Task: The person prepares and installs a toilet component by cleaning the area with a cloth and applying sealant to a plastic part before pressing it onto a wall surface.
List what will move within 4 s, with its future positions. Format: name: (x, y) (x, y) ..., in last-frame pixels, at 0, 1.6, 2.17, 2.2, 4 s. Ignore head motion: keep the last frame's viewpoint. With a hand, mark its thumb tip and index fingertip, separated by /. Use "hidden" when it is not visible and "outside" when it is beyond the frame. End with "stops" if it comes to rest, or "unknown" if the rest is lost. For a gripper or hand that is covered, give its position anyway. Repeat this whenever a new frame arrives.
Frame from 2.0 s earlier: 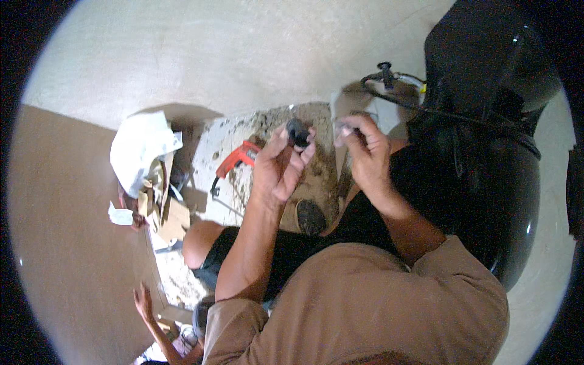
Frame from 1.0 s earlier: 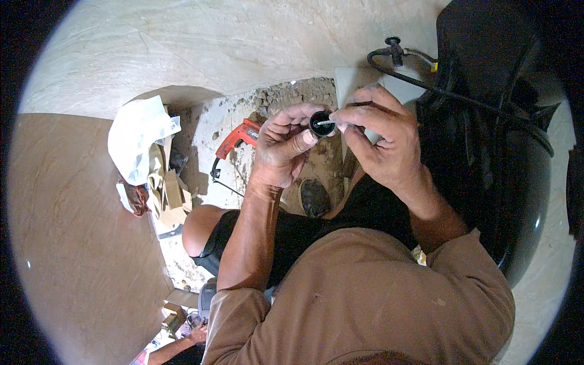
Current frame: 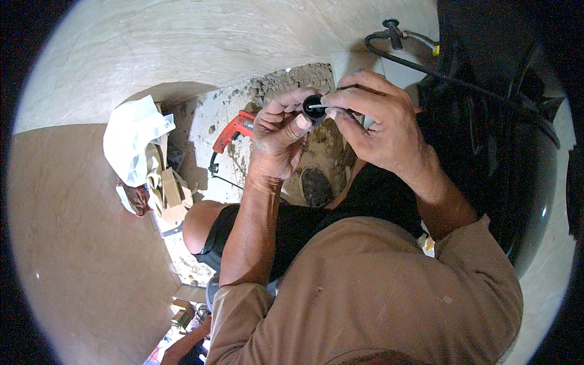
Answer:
black round plastic holder: (315, 108) (329, 100) (320, 99) (320, 99) hidden
left hand: (308, 121)/(307, 95) (302, 118)/(300, 104) (297, 116)/(295, 105) (297, 115)/(295, 104) unknown

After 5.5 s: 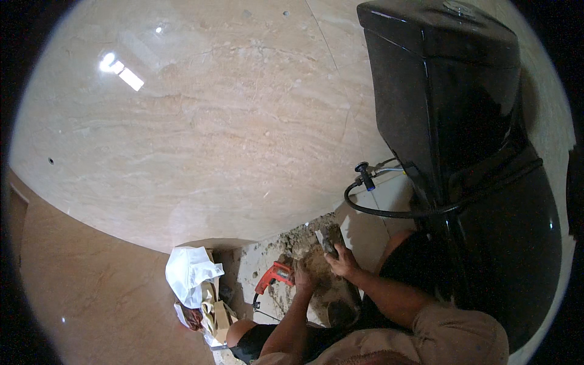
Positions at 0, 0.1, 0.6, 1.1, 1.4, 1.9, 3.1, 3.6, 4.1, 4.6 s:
long metal screw: hidden hidden hidden hidden (260, 181) (285, 24) stops
hatchet with wooden handle: (331, 251) (328, 248) (324, 245) (322, 236) (327, 224) (327, 229) (320, 49) (338, 50) (321, 51) (340, 55)
left hand: (313, 267)/(309, 259) (314, 257)/(312, 249) (318, 255)/(324, 254) (306, 262)/(305, 260) (254, 185)/(255, 187) (277, 32)/(273, 25) (275, 40)/(275, 28) (277, 38)/(274, 29) (280, 36)/(275, 26) (278, 32)/(276, 24)
right hand: (326, 248)/(335, 244) (323, 255)/(325, 256) (319, 253)/(318, 259) (324, 244)/(322, 234) (325, 235)/(322, 234) (317, 244)/(315, 238) (313, 65)/(322, 47) (325, 68)/(336, 50) (317, 67)/(326, 46) (321, 66)/(331, 46)

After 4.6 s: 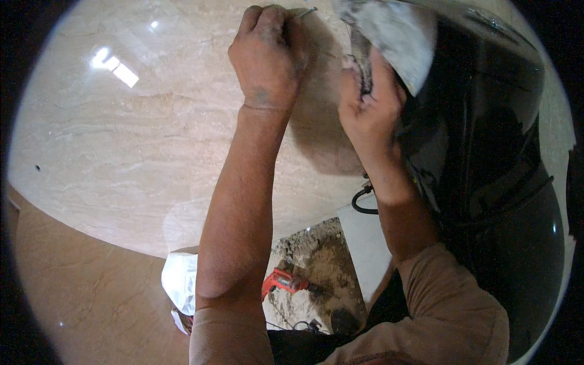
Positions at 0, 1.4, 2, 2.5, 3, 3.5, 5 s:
long metal screw: (306, 13) (307, 24) (265, 38) outside hidden hidden (315, 6)
hatchet with wooden handle: (365, 55) (378, 97) (345, 203) (339, 212) (344, 210) (340, 211) (376, 60)
left hand: (295, 22)/(294, 12) (292, 41)/(288, 24) (281, 43)/(274, 41) (300, 1)/outside outside outside (304, 16)/outside
right hand: (343, 65)/(357, 43) (356, 118)/(374, 97) (342, 215)/(341, 204) (336, 226)/(338, 213) (340, 225)/(347, 206) (337, 225)/(340, 209) (351, 80)/(367, 51)

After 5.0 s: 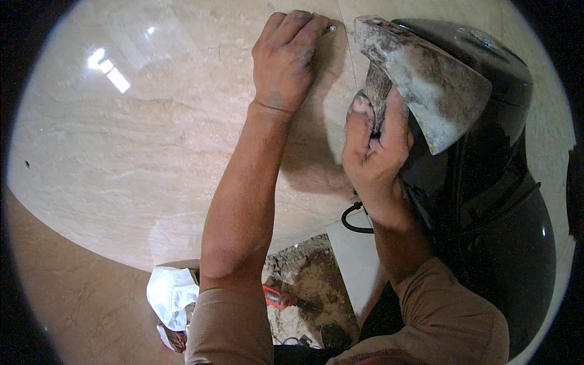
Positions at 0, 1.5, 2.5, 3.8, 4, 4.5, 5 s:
long metal screw: (328, 27) hidden hidden (331, 28) (324, 33) (306, 48) (304, 15)
hatchet with wooden handle: (381, 82) (385, 104) (365, 64) (376, 75) (380, 82) (344, 207) (350, 181)
left hand: (316, 36)/(324, 20) (318, 24)/(320, 11) (315, 29)/(322, 14) (319, 33)/(325, 15) (306, 22)/(309, 12) (306, 50)/(301, 38) (307, 25)/(304, 20)
right hand: (357, 100)/(374, 74) (367, 128)/(388, 98) (355, 93)/(371, 64) (357, 95)/(376, 66) (359, 110)/(381, 80) (335, 219)/(338, 209) (339, 197)/(342, 180)

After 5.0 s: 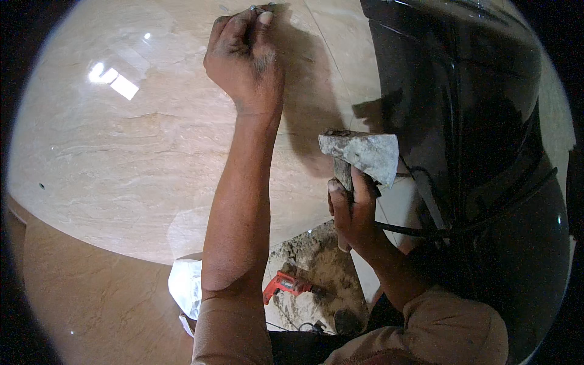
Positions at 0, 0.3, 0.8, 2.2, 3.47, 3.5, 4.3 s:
long metal screw: (258, 8) (263, 8) hidden (287, 14) (303, 96) (295, 113) (234, 298)
hatchet with wooden handle: (345, 169) (342, 171) (344, 138) (290, 76) (333, 228) (332, 231) (386, 242)
left hand: (264, 18)/(260, 12) (268, 8)/(272, 5) (270, 19)/(270, 3) (270, 22)/(273, 3) (293, 117)/(292, 102) (292, 130)/(290, 117) (240, 297)/(241, 297)
right hand: (334, 186)/(337, 168) (329, 187)/(333, 166) (333, 165)/(342, 139) (323, 82)/(345, 50) (330, 238)/(331, 231) (328, 243)/(330, 237) (383, 212)/(394, 206)

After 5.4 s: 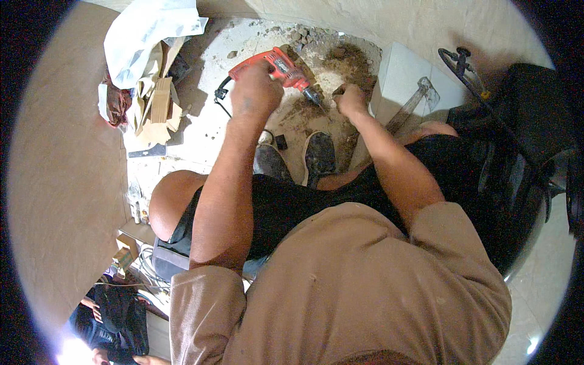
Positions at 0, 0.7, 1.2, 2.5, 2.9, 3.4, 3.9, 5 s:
black round plastic holder: (281, 142) (281, 142) hidden (282, 110) (292, 107) (293, 106) (297, 104) (320, 47)
metal screw: hidden hidden (331, 101) hidden hidden hidden hidden (328, 44)
left hand: (280, 78)/(272, 73) (262, 66)/(252, 64) (278, 136)/(274, 131) (288, 121)/(278, 115) (296, 116)/(287, 108) (298, 116)/(289, 110) (303, 115)/(293, 108) (315, 70)/(314, 35)
right hand: (330, 95)/(336, 88) (343, 94)/(347, 90) (325, 103)/(324, 105) unknown

